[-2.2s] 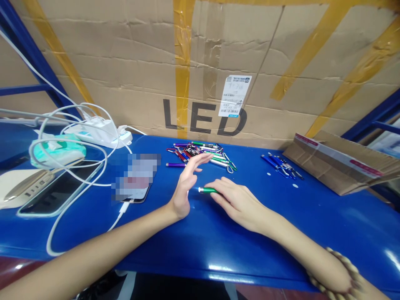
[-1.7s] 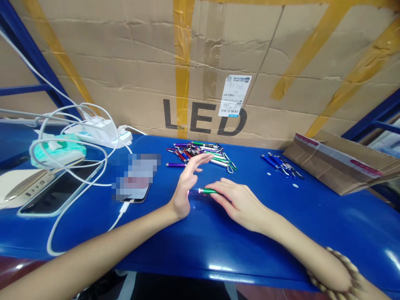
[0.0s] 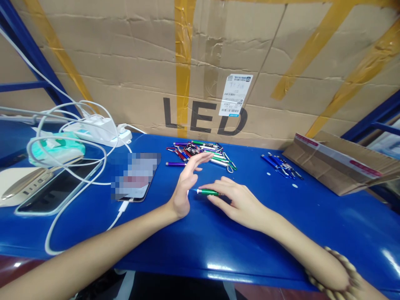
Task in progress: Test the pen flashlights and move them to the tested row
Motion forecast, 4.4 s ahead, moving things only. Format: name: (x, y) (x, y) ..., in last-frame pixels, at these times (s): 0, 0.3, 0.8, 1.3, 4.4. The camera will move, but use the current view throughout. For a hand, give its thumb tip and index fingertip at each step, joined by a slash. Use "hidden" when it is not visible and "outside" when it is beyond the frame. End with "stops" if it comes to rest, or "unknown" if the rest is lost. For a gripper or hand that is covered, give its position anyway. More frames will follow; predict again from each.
green pen flashlight: (208, 193) (210, 191) (210, 191) (209, 186) (274, 161)
left hand: (199, 173)/(212, 154) (198, 174)/(213, 154) (198, 173)/(213, 154) (199, 173)/(213, 154) outside
right hand: (208, 196)/(198, 191) (210, 192)/(202, 191) (209, 194)/(199, 192) (212, 191)/(199, 185) (188, 172)/(183, 162)

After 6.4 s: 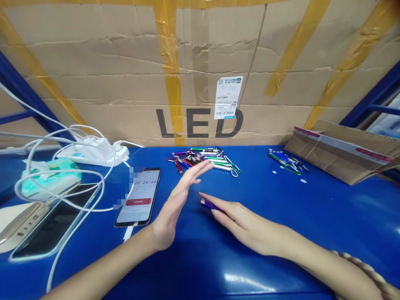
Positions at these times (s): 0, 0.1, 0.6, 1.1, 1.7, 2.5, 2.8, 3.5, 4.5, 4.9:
purple pen flashlight: (211, 206) (211, 207) (211, 209) (211, 215) (210, 213) (209, 218) (208, 218) (208, 219) (208, 217) (207, 214)
left hand: (185, 182)/(210, 160) (190, 186)/(213, 163) (187, 181)/(209, 165) (188, 178)/(209, 166) (186, 181)/(210, 165) (192, 186)/(212, 169) stops
right hand: (211, 210)/(197, 195) (212, 209)/(196, 194) (211, 217)/(195, 202) (210, 221)/(195, 211) (212, 220)/(195, 205) (209, 225)/(194, 216) (209, 227)/(193, 216) (209, 226)/(193, 209) (210, 225)/(195, 216) (210, 221)/(194, 207)

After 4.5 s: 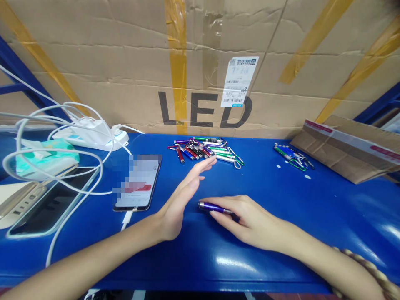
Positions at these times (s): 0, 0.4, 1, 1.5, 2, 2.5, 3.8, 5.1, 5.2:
purple pen flashlight: (212, 207) (211, 203) (215, 200) (281, 153) (294, 150) (294, 150) hidden hidden hidden
silver pen flashlight: (225, 158) (225, 158) (225, 158) (225, 158) (225, 161) (219, 174) (208, 209) (210, 203) (210, 204)
right hand: (211, 215)/(196, 204) (212, 211)/(196, 195) (212, 204)/(197, 188) (276, 151)/(274, 151) (229, 165)/(228, 162) (227, 174)/(223, 172) (211, 207)/(192, 204) (212, 205)/(195, 200) (211, 210)/(195, 202)

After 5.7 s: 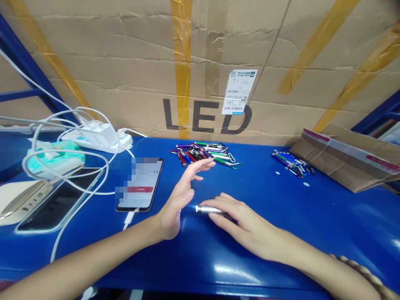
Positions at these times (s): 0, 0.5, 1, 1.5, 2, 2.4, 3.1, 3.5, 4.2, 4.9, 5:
silver pen flashlight: (209, 209) (210, 208) (208, 209) (212, 206) (211, 208) (210, 207) (211, 203) (228, 178) (276, 158) stops
green pen flashlight: (224, 162) (224, 162) (224, 162) (224, 162) (224, 162) (224, 162) (224, 162) (224, 162) (234, 163) (212, 187) (219, 187)
left hand: (195, 188)/(213, 161) (196, 188)/(213, 162) (197, 187)/(214, 161) (196, 187)/(213, 162) (197, 187)/(214, 161) (193, 183)/(214, 161) (192, 184)/(215, 161) (192, 177)/(214, 160) (196, 174)/(212, 161) (208, 182)/(215, 181) (208, 178)/(215, 178)
right hand: (209, 214)/(195, 210) (210, 212)/(194, 208) (208, 215)/(195, 210) (210, 211)/(202, 214) (208, 217)/(199, 211) (210, 213)/(197, 204) (214, 210)/(197, 207) (235, 175)/(228, 171) (243, 164)/(235, 159) (217, 187)/(212, 185) (217, 190)/(211, 188)

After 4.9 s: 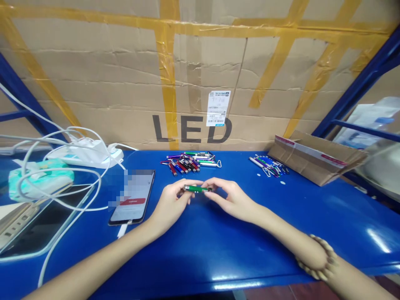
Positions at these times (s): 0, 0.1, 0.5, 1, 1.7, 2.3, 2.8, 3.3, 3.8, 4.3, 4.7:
green pen flashlight: (196, 189) (201, 188) (196, 190) (201, 190) (197, 200) (196, 203) (196, 200) (194, 203) (193, 204) (194, 208) (196, 207)
left hand: (196, 187)/(203, 186) (195, 184)/(202, 184) (197, 182)/(202, 185) (199, 186)/(201, 190) (181, 194)/(196, 162) unknown
right hand: (205, 191)/(201, 190) (204, 194)/(200, 193) (203, 199)/(200, 199) (202, 196)/(190, 189) (202, 210)/(189, 200) (198, 214)/(188, 209) (201, 209)/(189, 204) (200, 212)/(187, 206) (199, 213)/(186, 208) (198, 219)/(187, 214) (199, 217)/(189, 213)

